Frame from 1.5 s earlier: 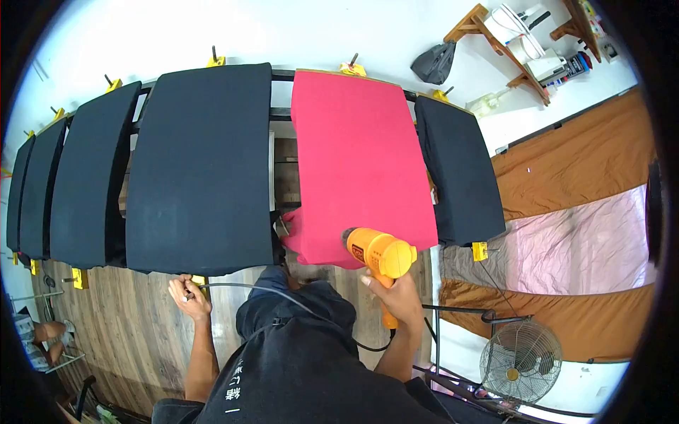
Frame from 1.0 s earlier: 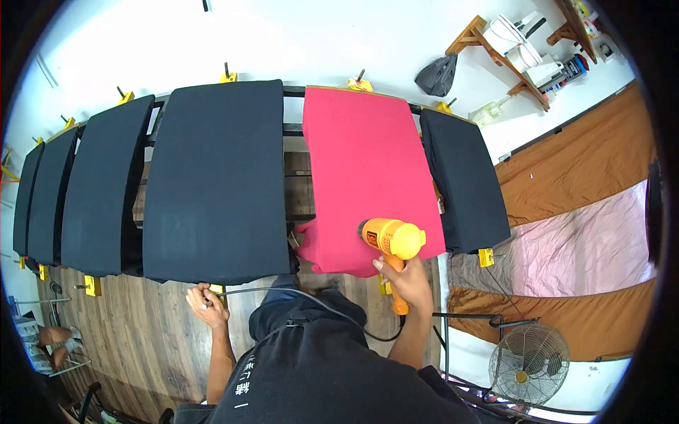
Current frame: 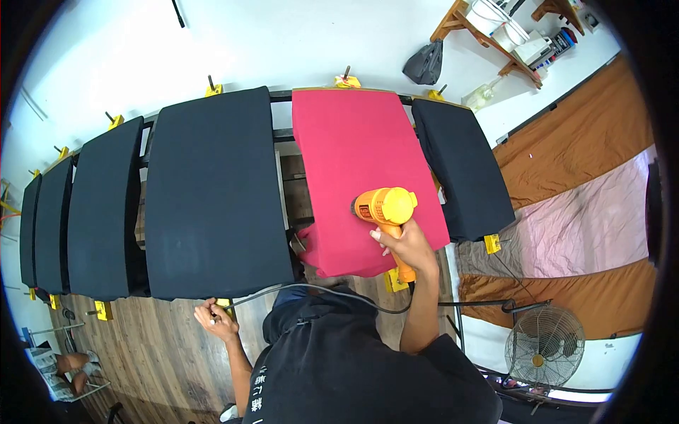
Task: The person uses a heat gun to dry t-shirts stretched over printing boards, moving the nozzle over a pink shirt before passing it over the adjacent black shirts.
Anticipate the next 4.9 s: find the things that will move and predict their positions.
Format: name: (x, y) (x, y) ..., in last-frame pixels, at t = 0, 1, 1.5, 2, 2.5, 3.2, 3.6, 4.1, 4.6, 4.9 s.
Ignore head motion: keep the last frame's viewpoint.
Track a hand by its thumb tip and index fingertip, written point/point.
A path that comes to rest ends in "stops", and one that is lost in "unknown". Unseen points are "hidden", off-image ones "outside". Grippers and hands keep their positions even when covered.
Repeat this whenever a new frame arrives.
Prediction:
orange and yellow heat gun: (386, 213) (379, 219) (387, 236) (389, 253) (387, 270) (382, 255) (382, 241) (378, 224) (373, 207) (367, 202)
right hand: (372, 232)/(378, 217) (370, 242)/(377, 218) (376, 257)/(384, 236) (379, 275)/(386, 259) (377, 294)/(382, 272) (369, 279)/(378, 259) (368, 260)/(375, 245) (363, 244)/(372, 225) (359, 228)/(369, 209) (356, 224)/(365, 206)

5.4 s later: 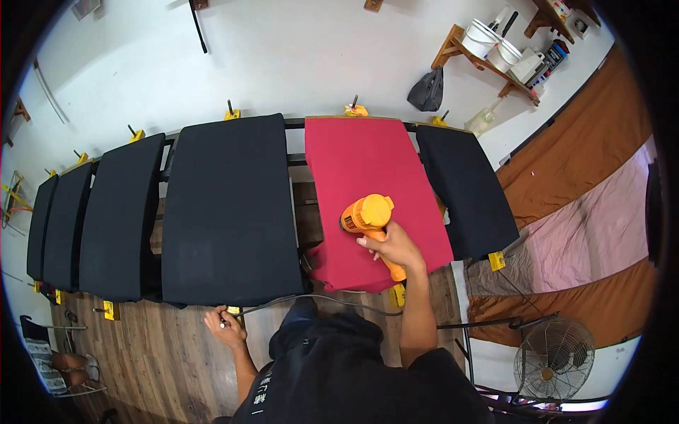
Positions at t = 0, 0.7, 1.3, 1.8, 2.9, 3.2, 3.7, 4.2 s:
orange and yellow heat gun: (368, 220) (380, 242) (387, 268) (386, 274) (383, 247) (383, 239) (376, 227) (368, 221)
right hand: (358, 239)/(367, 222) (371, 262)/(378, 245) (378, 287)/(386, 273) (378, 294)/(385, 279) (372, 268)/(379, 254) (374, 260)/(380, 245) (366, 245)/(371, 232) (356, 238)/(362, 230)

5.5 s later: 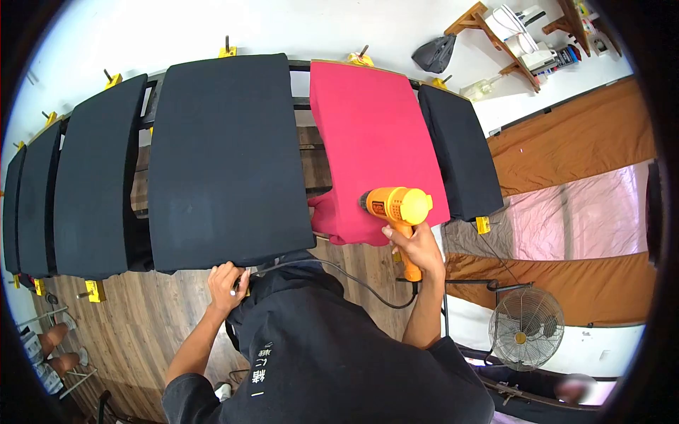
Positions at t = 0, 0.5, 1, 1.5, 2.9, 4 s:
orange and yellow heat gun: (397, 212) (399, 225) (398, 235) (394, 221) (383, 179) (383, 180)
right hand: (384, 230)/(389, 222) (389, 244)/(394, 234) (390, 253)/(395, 241) (384, 238)/(389, 227) (369, 199)/(375, 188) (370, 198)/(377, 188)

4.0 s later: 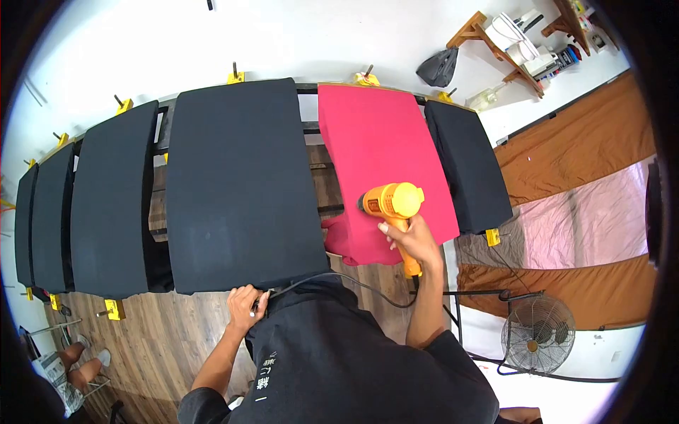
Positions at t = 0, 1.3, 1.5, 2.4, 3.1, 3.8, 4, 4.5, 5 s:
orange and yellow heat gun: (393, 207) (417, 235) (431, 240) (420, 235) (433, 207) (451, 242) (446, 226) (451, 212) (452, 241)
left hand: (266, 293)/(259, 298) (267, 290)/(263, 297) (265, 288)/(262, 296) (264, 289)/(260, 299) (261, 288)/(257, 298) (250, 286)/(248, 297) stops
right hand: (380, 225)/(386, 214) (416, 253)/(419, 231) (422, 256)/(431, 235) (412, 251)/(422, 229) (421, 222)/(429, 208) (443, 260)/(445, 246) (441, 243)/(446, 229) (444, 229)/(449, 216) (445, 258)/(447, 247)

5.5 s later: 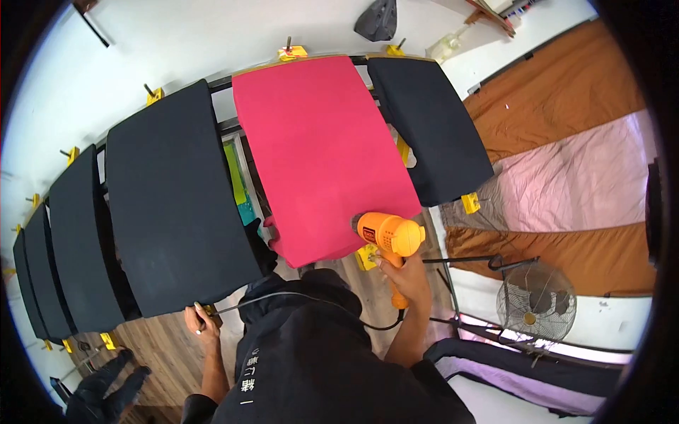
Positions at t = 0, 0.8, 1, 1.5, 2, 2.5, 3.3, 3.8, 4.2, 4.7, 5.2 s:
orange and yellow heat gun: (389, 240) (383, 225) (382, 222) (380, 213) (375, 205) (372, 195) (362, 181) (363, 188) (368, 196) (373, 207) (376, 218)
right hand: (378, 261)/(384, 244) (371, 245)/(377, 229) (369, 242)/(376, 226) (366, 234)/(373, 222) (360, 227)/(369, 212) (358, 214)/(365, 203) (348, 205)/(354, 192) (349, 209)/(355, 196) (357, 219)/(361, 203) (362, 228)/(368, 211) (366, 240)/(370, 225)

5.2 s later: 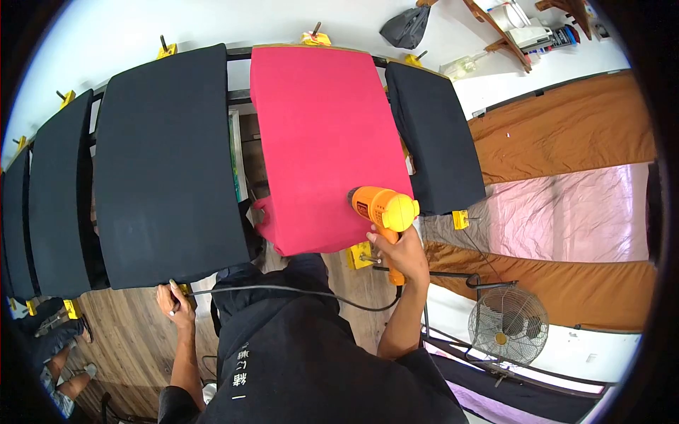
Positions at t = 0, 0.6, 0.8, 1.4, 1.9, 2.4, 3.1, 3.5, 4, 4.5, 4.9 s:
orange and yellow heat gun: (385, 215) (390, 228) (390, 234) (384, 244) (386, 249) (385, 246) (380, 236) (382, 230) (378, 224) (377, 218) (378, 209)
right hand: (372, 236)/(377, 221) (375, 250)/(381, 236) (375, 256)/(380, 241) (371, 266)/(378, 249) (372, 272)/(383, 250) (369, 269)/(378, 249) (366, 257)/(374, 241) (368, 250)/(378, 232) (364, 245)/(373, 227) (363, 236)/(370, 223) (364, 226)/(370, 217)

